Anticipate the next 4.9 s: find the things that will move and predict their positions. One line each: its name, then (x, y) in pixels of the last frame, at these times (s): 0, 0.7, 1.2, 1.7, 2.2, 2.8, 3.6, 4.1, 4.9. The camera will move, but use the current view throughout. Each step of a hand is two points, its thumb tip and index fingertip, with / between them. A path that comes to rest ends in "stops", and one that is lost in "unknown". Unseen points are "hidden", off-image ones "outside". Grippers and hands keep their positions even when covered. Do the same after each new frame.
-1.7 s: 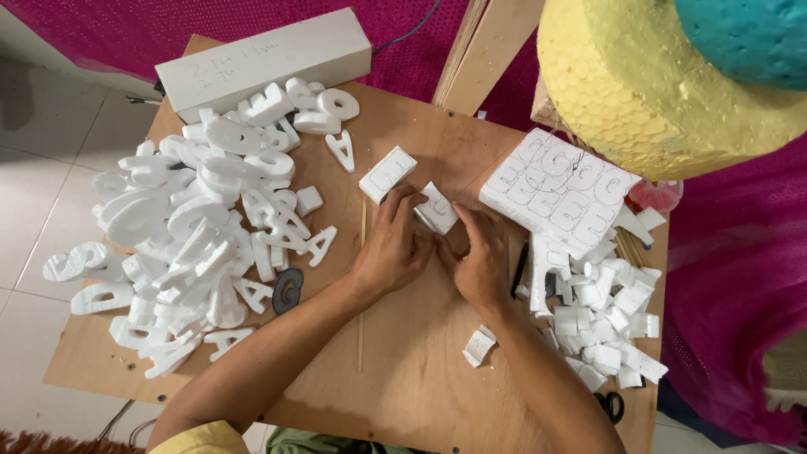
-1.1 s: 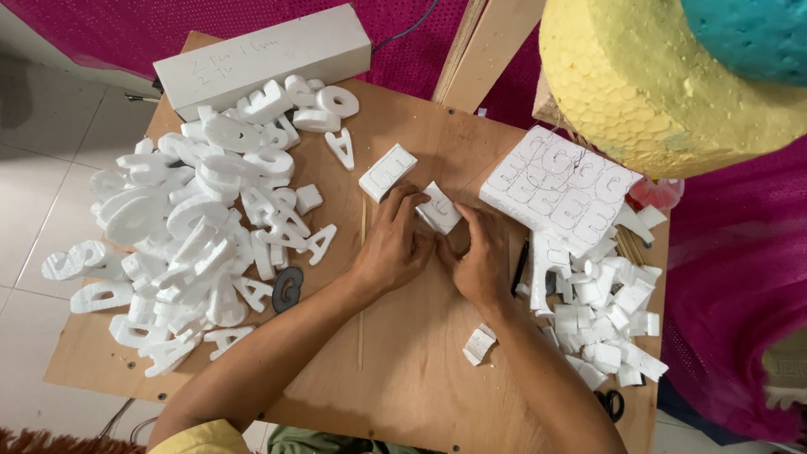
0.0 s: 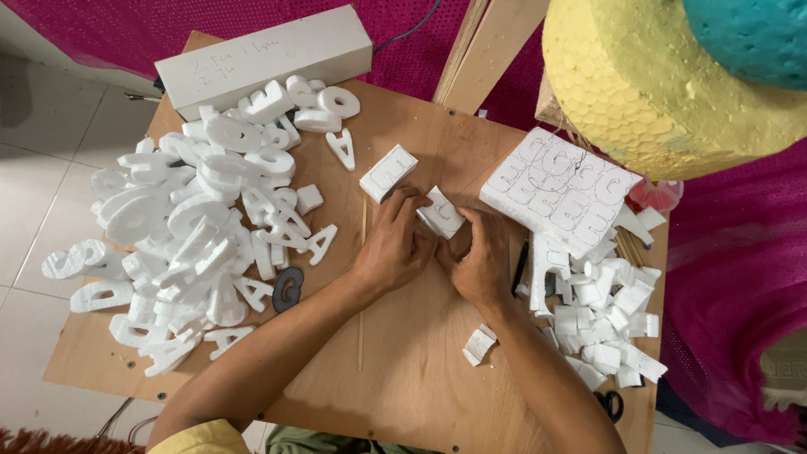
white foam block cut into a letter C: (440, 213) (438, 215) (438, 217) (437, 218) (437, 219) (436, 220) (434, 222) (433, 224) (432, 230)
left hand: (418, 237)/(431, 204) (419, 235)/(429, 205) (417, 234)/(424, 210) (421, 234)/(424, 212) (425, 232)/(425, 206) (428, 232)/(428, 204) (426, 236)/(423, 209) (426, 238)/(421, 210) (421, 243)/(416, 213)
right hand: (444, 238)/(458, 206) (442, 242)/(457, 209) (443, 243)/(457, 210) (444, 243)/(456, 211) (442, 244)/(454, 212) (441, 246)/(453, 215) (439, 246)/(455, 214) (436, 242)/(451, 213) (436, 249)/(447, 225)

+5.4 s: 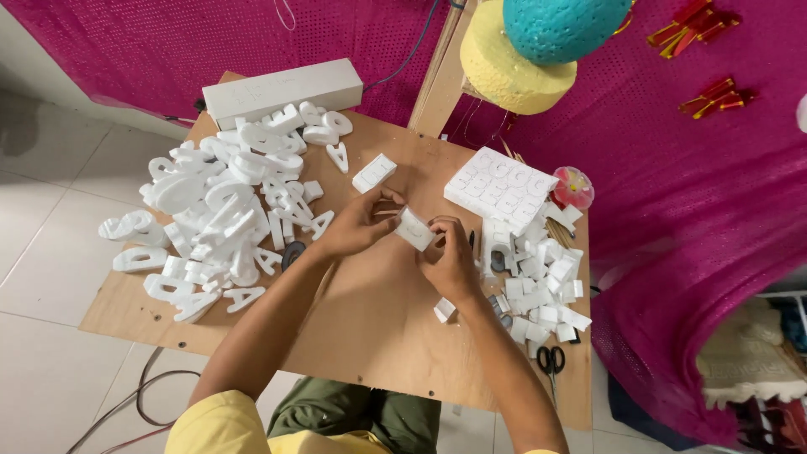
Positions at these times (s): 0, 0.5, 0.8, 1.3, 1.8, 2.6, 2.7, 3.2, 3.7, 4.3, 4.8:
white foam block cut into a letter C: (415, 230) (413, 234) (414, 237) (404, 236) (410, 237) (431, 239) (428, 239) (410, 246) (408, 249) (404, 265) (396, 258)
left hand: (398, 223)/(401, 204) (396, 239)/(402, 212) (407, 242)/(408, 211) (403, 246)/(403, 215) (399, 236)/(407, 212) (394, 238)/(404, 210) (407, 252)/(411, 216) (401, 248)/(414, 221) (390, 247)/(412, 227) (392, 252)/(415, 242) (386, 246)/(408, 238)
right hand: (419, 251)/(434, 231) (413, 254)/(434, 243) (405, 256)/(431, 248) (398, 258)/(423, 249) (407, 254)/(430, 248) (431, 257)/(448, 249) (419, 251)/(448, 250) (406, 263)/(430, 264) (391, 287)/(429, 261) (421, 263)/(419, 258) (430, 257)/(428, 255)

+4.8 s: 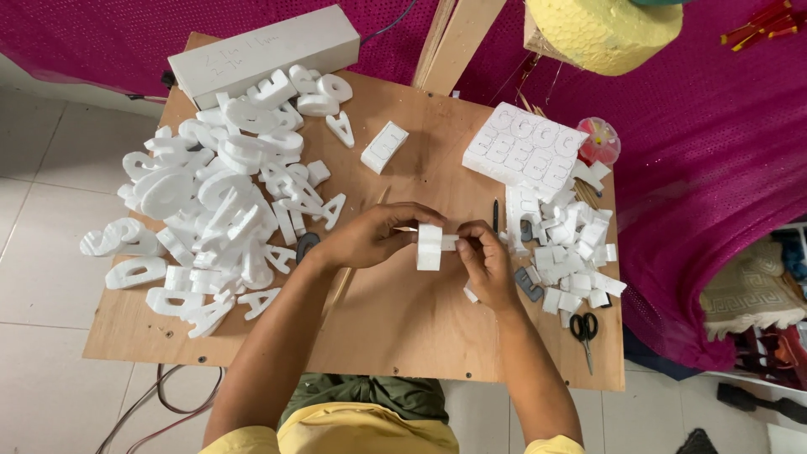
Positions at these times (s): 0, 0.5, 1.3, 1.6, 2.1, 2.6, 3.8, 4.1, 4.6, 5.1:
white foam block cut into a letter C: (429, 247) (425, 237) (409, 214) (406, 210) (426, 211) (444, 203) (440, 173) stops
small rectangular white foam offcut: (450, 242) (493, 227) hidden hidden hidden hidden hidden hidden hidden hidden
thin curved white foam scrap: hidden hidden (428, 238) (543, 237) hidden hidden hidden hidden hidden hidden
left hand: (416, 235)/(441, 224) (413, 236)/(425, 213) (408, 213)/(405, 193) (406, 207)/(403, 186) (418, 215)/(410, 192) (419, 242)/(420, 218) (425, 236)/(421, 226) stops
right hand: (462, 239)/(458, 237) (507, 232)/(505, 228) (441, 234)/(438, 224) (539, 231)/(529, 223) (424, 247)/(446, 215) (451, 222)/(456, 196) (432, 193)/(448, 164) (428, 193)/(445, 165) (429, 195)/(442, 170) (430, 196)/(443, 173)

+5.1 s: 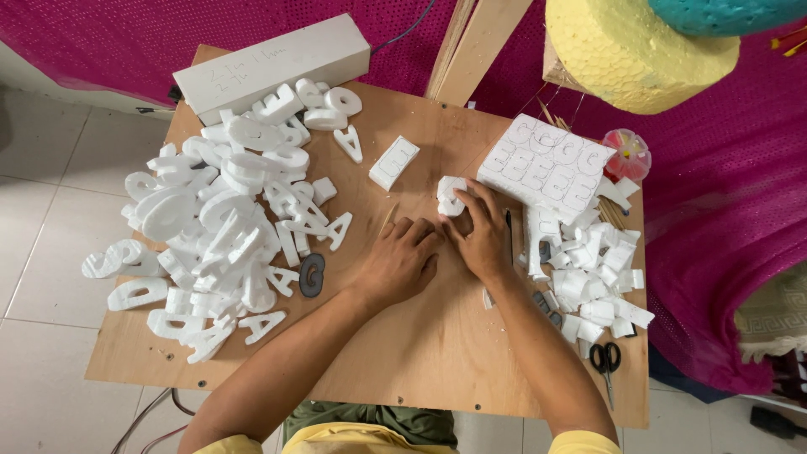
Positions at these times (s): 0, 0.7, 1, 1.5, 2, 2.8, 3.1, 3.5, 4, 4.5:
left hand: (434, 261)/(432, 247) (435, 261)/(429, 249) (435, 261)/(431, 249) (436, 260)/(430, 251) (435, 261)/(429, 250) (434, 261)/(427, 251) (435, 262)/(428, 251) (435, 263)/(429, 251) (434, 261)/(427, 251) (425, 241)/(427, 227)

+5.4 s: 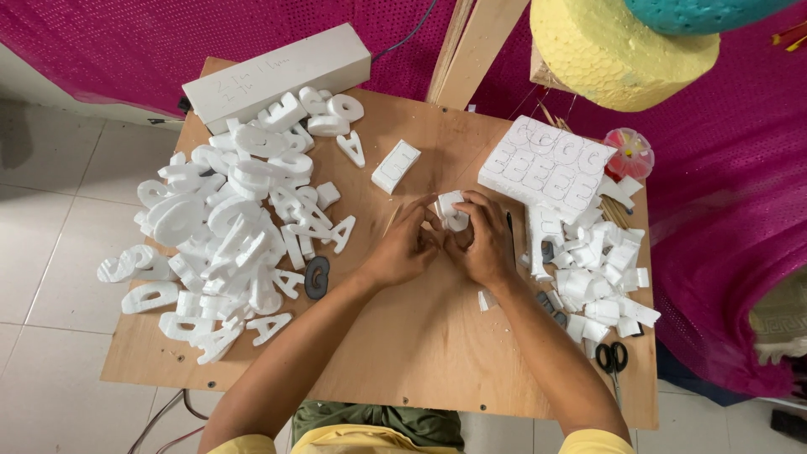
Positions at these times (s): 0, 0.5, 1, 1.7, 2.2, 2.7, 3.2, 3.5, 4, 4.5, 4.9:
left hand: (429, 248)/(435, 233) (429, 249)/(436, 234) (428, 251)/(434, 236) (427, 254)/(433, 239) (428, 254)/(433, 239) (426, 257)/(432, 242) (426, 259)/(433, 243) (424, 259)/(432, 242) (425, 263)/(432, 243) (423, 262)/(435, 232) (424, 260)/(433, 216)
right hand: (449, 231)/(455, 207) (448, 230)/(454, 207) (451, 230)/(453, 207) (454, 229)/(452, 207) (454, 226)/(452, 207) (455, 225)/(462, 199) (457, 224)/(462, 199) (457, 224)/(463, 200) (459, 221)/(468, 201) stops

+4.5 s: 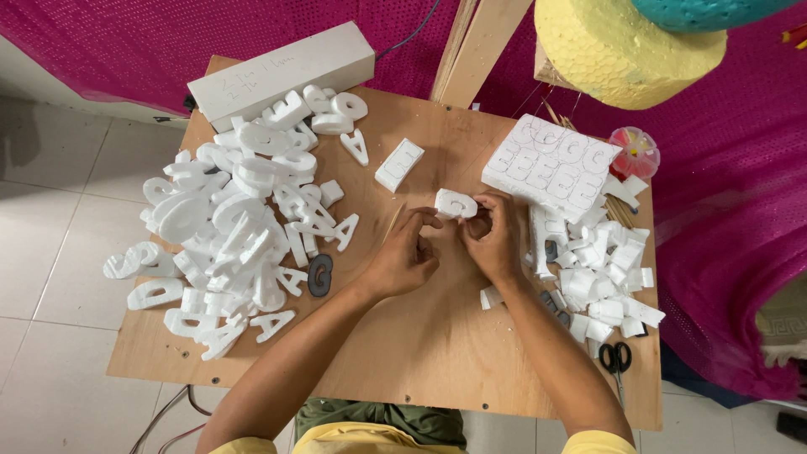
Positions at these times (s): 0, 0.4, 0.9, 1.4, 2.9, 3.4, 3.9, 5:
left hand: (426, 260)/(438, 231) (427, 258)/(436, 215) (427, 260)/(433, 213) (427, 249)/(433, 204) (427, 250)/(433, 218) (424, 253)/(433, 219) stops

